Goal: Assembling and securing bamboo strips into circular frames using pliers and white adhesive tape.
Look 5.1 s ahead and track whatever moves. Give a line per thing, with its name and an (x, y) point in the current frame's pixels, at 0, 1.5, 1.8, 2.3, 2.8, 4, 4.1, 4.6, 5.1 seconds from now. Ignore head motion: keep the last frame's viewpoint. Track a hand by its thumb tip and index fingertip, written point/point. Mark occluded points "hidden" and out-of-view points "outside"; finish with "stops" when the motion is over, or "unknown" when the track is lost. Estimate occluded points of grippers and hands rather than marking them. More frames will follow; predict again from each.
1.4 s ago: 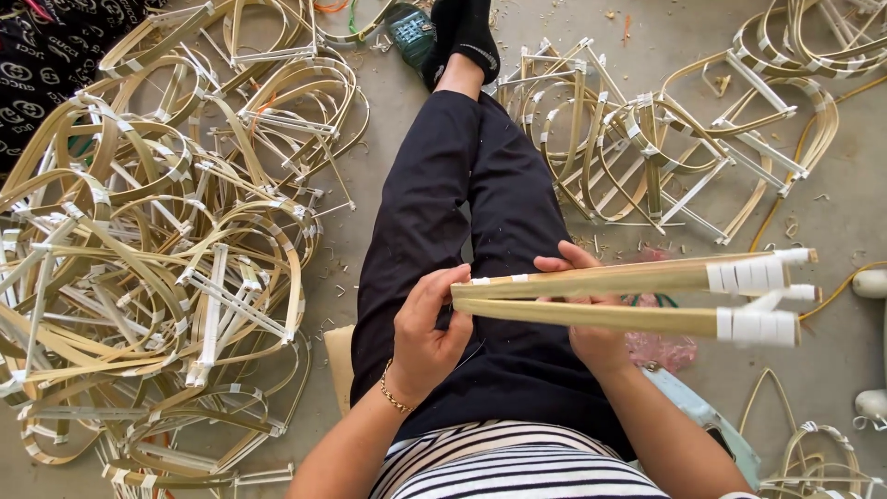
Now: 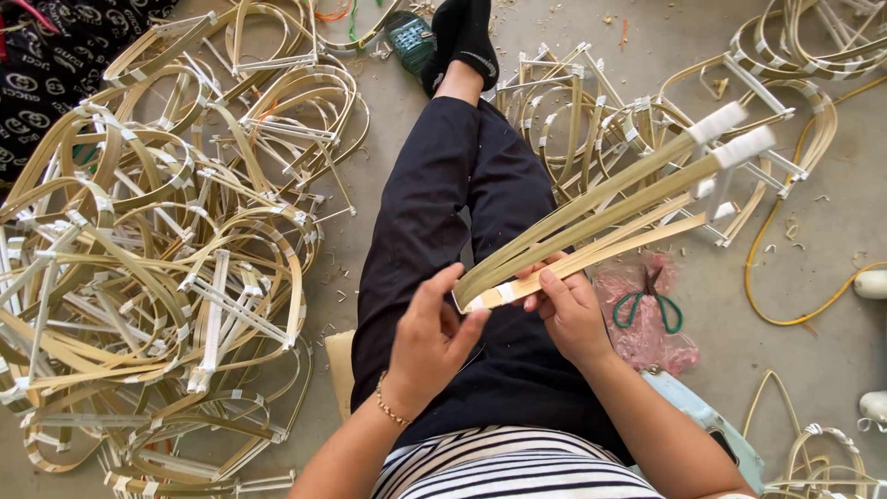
U-shaped bamboo frame with white crossbars: (617, 222) (482, 313) (496, 312) (201, 307) hidden outside stops
U-shaped bamboo frame with white crossbars: hidden hidden hidden hidden (619, 154) (443, 211) (445, 214) (421, 249) (507, 206)
left hand: (481, 310)/(458, 268) (387, 277)/(408, 257) (404, 299)/(416, 267) (220, 329)/(227, 312) (285, 297)/(284, 287) (396, 248)/(400, 221) (391, 247)/(395, 215) (394, 236)/(403, 223) (419, 241)/(423, 221)
right hand: (546, 272)/(530, 257) (576, 272)/(558, 246) (580, 268)/(562, 269) (578, 231)/(596, 192) (622, 183)/(644, 154) (495, 354)/(489, 338) (520, 345)/(543, 297) (520, 334)/(524, 314) (543, 306)/(557, 263)

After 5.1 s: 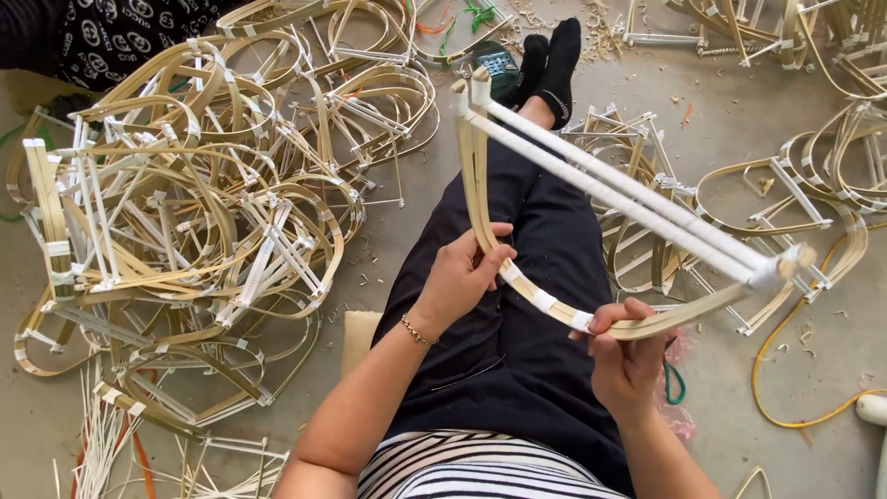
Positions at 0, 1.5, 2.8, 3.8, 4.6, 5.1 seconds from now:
U-shaped bamboo frame with white crossbars: (596, 236) (727, 323) (562, 274) (632, 282) (629, 271) (618, 260)
dark gray sandpaper piece: hidden hidden (574, 333) (587, 274) (608, 269) (612, 245)
left hand: (503, 245)/(508, 229) (567, 352)/(587, 314) (559, 303)/(566, 290) (561, 299)/(575, 292) (559, 301)/(570, 298) (557, 302)/(570, 284)
right hand: (604, 336)/(631, 299) (600, 289)/(626, 266) (565, 334)/(575, 353) (586, 277)/(597, 268) (611, 270)/(619, 262) (616, 240)/(633, 236)

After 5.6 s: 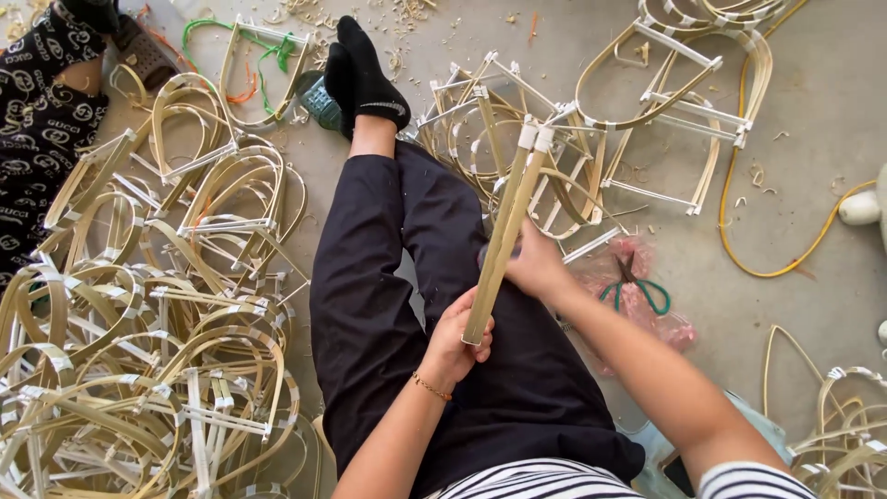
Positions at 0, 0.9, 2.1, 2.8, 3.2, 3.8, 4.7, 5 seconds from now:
U-shaped bamboo frame with white crossbars: (507, 229) (522, 248) (556, 282) (488, 259) (492, 250) (493, 262) (465, 238) (440, 282)
dark gray sandpaper piece: (488, 256) (522, 194) (485, 277) (468, 272) (473, 241) (471, 236) (444, 247) (565, 208)
left hand: (484, 313)/(494, 284) (494, 324)/(505, 296) (468, 322)/(465, 285) (465, 319)/(478, 295) (463, 322)/(477, 299) (454, 318)/(467, 285) (460, 320)/(473, 304) (395, 333)/(402, 322)
right hand: (487, 256)/(512, 202) (521, 191)/(538, 177) (485, 272)/(481, 275) (474, 265)/(482, 229) (477, 240)/(494, 202) (476, 227)/(476, 214) (444, 232)/(458, 209) (569, 192)/(559, 177)

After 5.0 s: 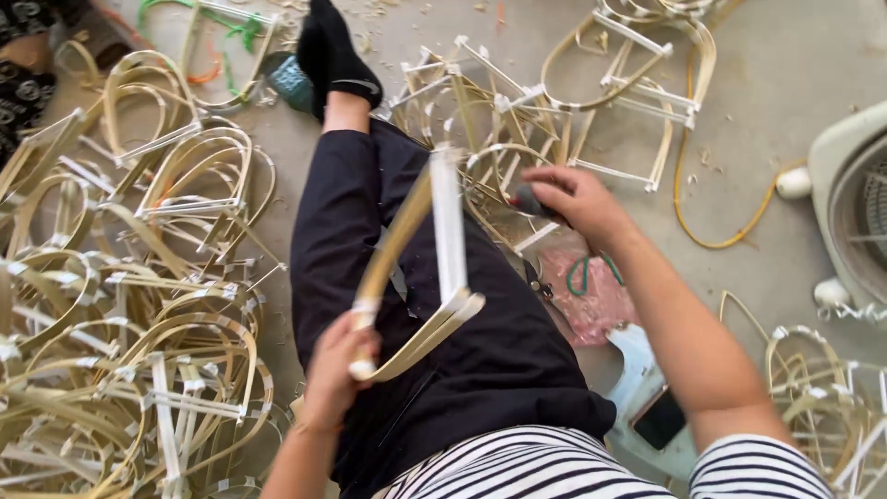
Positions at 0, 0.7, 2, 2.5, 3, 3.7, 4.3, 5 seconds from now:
U-shaped bamboo frame with white crossbars: (413, 277) (379, 288) (358, 458) (348, 369) (400, 433) (380, 433) (312, 398) (230, 355)
U-shaped bamboo frame with white crossbars: (510, 191) (510, 191) (510, 191) (510, 191) (510, 191) (510, 191) (510, 191) (573, 215)
dark gray sandpaper piece: (535, 201) (604, 293) (604, 293) (604, 293) (604, 293) hidden hidden hidden
red-handled pruning shears: (541, 288) (549, 285) (460, 315) (475, 253) (440, 264) (474, 310) (442, 377) (442, 377)
left hand: (368, 330)/(375, 319) (452, 346)/(449, 319) (374, 321)/(393, 322) (267, 302)/(260, 279) (435, 342)/(440, 313) (394, 311)/(404, 338) (143, 375)/(74, 379) (391, 324)/(370, 298)
right hand: (538, 186)/(528, 172) (553, 311)/(571, 293) (495, 330)/(470, 288) (467, 334)/(454, 280) (438, 330)/(419, 281) (497, 342)/(468, 296) (486, 209)/(478, 196) (599, 179)/(602, 162)

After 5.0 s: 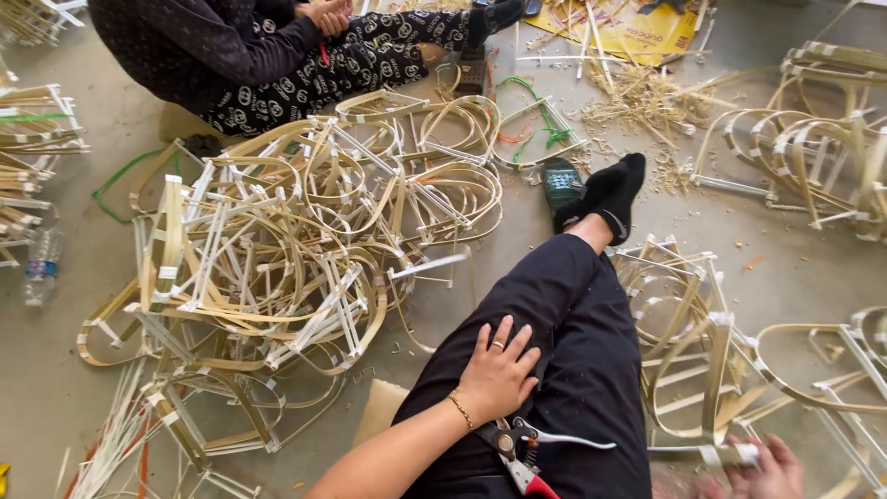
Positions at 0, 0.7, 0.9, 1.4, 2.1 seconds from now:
U-shaped bamboo frame with white crossbars: (700, 450) (622, 380) (615, 379) (614, 374) (593, 381)
left hand: (532, 383)/(536, 351) (536, 335)/(564, 356) (523, 325)/(534, 353) (512, 319)/(518, 352) (526, 341)/(540, 321)
right hand: (760, 445)/(770, 433) (538, 473)/(531, 426) (563, 489)/(570, 448) (651, 414)/(644, 383) (617, 466)/(632, 425)

